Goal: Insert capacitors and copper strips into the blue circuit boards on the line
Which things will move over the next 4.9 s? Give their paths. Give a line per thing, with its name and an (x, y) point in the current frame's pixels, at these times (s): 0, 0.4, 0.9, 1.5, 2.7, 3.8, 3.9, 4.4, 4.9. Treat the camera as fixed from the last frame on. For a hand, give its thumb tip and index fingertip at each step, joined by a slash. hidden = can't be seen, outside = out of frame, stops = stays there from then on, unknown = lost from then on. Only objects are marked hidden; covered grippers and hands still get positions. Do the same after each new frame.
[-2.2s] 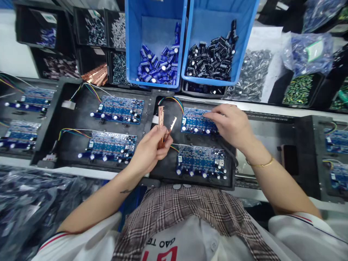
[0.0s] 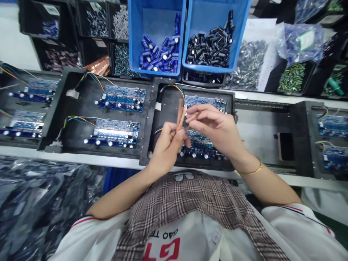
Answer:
bunch of copper strips: (181, 118) (177, 126) (177, 130) (164, 132) (200, 137) (260, 124) (259, 122) (261, 119) (263, 115)
black tray with two blue circuit boards: (330, 141) (330, 141) (330, 141) (330, 141) hidden (276, 131) stops
left hand: (183, 130)/(179, 134) (174, 134)/(176, 136) (180, 142)/(178, 144) (164, 145)/(168, 137) (200, 149)/(195, 147) (267, 128)/(262, 132) (267, 128)/(261, 131) (266, 125)/(259, 128) (270, 123)/(262, 126)
right hand: (192, 124)/(190, 122) (197, 143)/(189, 143) (193, 146)/(189, 142) (196, 154)/(191, 153) unknown

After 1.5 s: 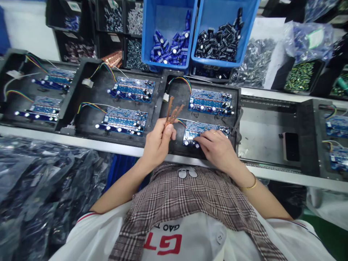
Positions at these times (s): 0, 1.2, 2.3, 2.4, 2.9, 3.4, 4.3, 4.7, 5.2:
bunch of copper strips: (171, 116) (206, 122) (266, 116) (264, 114) (267, 111) (268, 107) (280, 120) (281, 127) (278, 133)
black tray with two blue circuit boards: (333, 141) hidden (282, 126) stops
left hand: (171, 127)/(175, 122) (206, 134)/(201, 132) (272, 120)/(267, 124) (272, 119)/(266, 123) (271, 116)/(264, 120) (276, 114)/(267, 118) (281, 129)/(274, 136) (283, 135)/(278, 138) (281, 142)/(277, 148)

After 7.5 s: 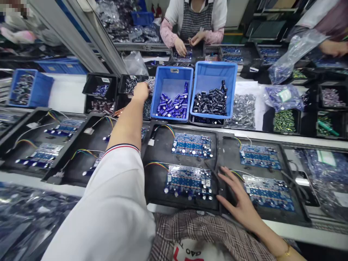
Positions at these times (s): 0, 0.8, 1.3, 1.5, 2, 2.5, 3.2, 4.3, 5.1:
black tray with two blue circuit boards: (181, 167) (125, 155) (131, 150) stops
black tray with two blue circuit boards: (258, 176) (198, 167) (198, 158) stops
handful of black capacitors: hidden hidden hidden hidden hidden hidden hidden (209, 107) (210, 177)
left hand: (150, 89)/(149, 88) (144, 71)/(143, 73) (218, 144)/(217, 145) (219, 145)/(219, 146) (211, 143)/(209, 143) (210, 144)/(213, 143) (229, 107)/(225, 92) (204, 96)/(218, 100) (216, 169)/(217, 170)
right hand: (220, 195)/(218, 176) (162, 185)/(159, 166) (220, 148)/(218, 140) (226, 148)/(222, 144) (226, 145)/(224, 145) (225, 145)/(224, 145) (238, 170)/(234, 165) (232, 181)/(230, 181) (231, 177)/(227, 174)

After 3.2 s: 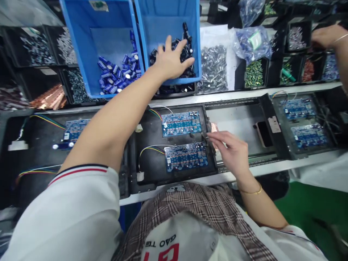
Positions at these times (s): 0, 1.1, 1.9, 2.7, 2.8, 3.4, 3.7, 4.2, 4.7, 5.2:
handful of black capacitors: hidden (166, 66) (186, 155) (191, 148) stops
left hand: (195, 64)/(187, 42) (154, 48)/(177, 52) (190, 145)/(192, 145) (192, 140)/(200, 137) (192, 139)/(198, 137) (191, 132)/(193, 138) (193, 137)/(199, 138) (194, 138)/(200, 138) (193, 139)/(196, 140) (193, 137)/(191, 139)
right hand: (212, 139)/(207, 136) (208, 150)/(207, 151) (207, 148)/(203, 145) (197, 121)/(193, 122) (197, 121)/(192, 122) (196, 128)/(189, 123) (198, 131)/(197, 129) (196, 127)/(198, 128) stops

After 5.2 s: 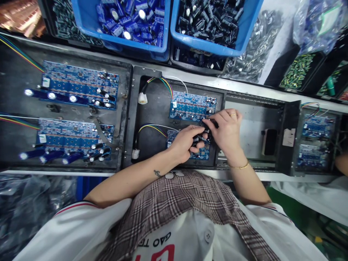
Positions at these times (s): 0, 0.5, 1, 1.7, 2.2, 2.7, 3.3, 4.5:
handful of black capacitors: (199, 139) (201, 141) (198, 138) (200, 145) (190, 153) (190, 156) (184, 196) (190, 177)
left hand: (205, 129)/(203, 130) (204, 131)/(209, 132) (205, 125)/(210, 131) (204, 135)/(209, 140) (198, 145)/(204, 144) (197, 142)/(197, 149) (195, 195)/(202, 199) (199, 165)/(200, 173)
right hand: (208, 121)/(208, 120) (219, 115)/(214, 115) (218, 115)/(213, 115) (220, 123)/(218, 121) (218, 122)/(218, 122) (210, 131)/(208, 128) (208, 154)/(204, 151) (205, 169)/(201, 161)

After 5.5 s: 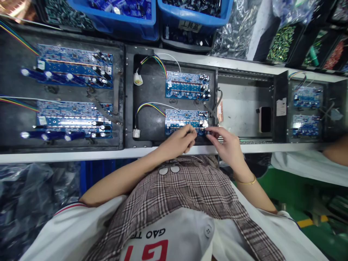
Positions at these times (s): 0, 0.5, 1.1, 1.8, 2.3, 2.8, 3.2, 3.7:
handful of black capacitors: hidden hidden hidden (184, 156) (179, 155) (180, 156) (179, 154) (185, 146)
left hand: (196, 136)/(195, 137) (198, 127)/(192, 128) (194, 138)/(194, 137) (195, 162)/(194, 160) (190, 163)/(190, 161) (191, 164)/(191, 161) (191, 160)/(190, 157) (196, 150)/(195, 148)
right hand: (209, 137)/(205, 131) (207, 134)/(203, 132) (208, 135)/(203, 133) (198, 135)/(195, 132) (199, 132)/(195, 129) (201, 131)/(198, 131) (199, 131)/(196, 131) (206, 151)/(191, 141)

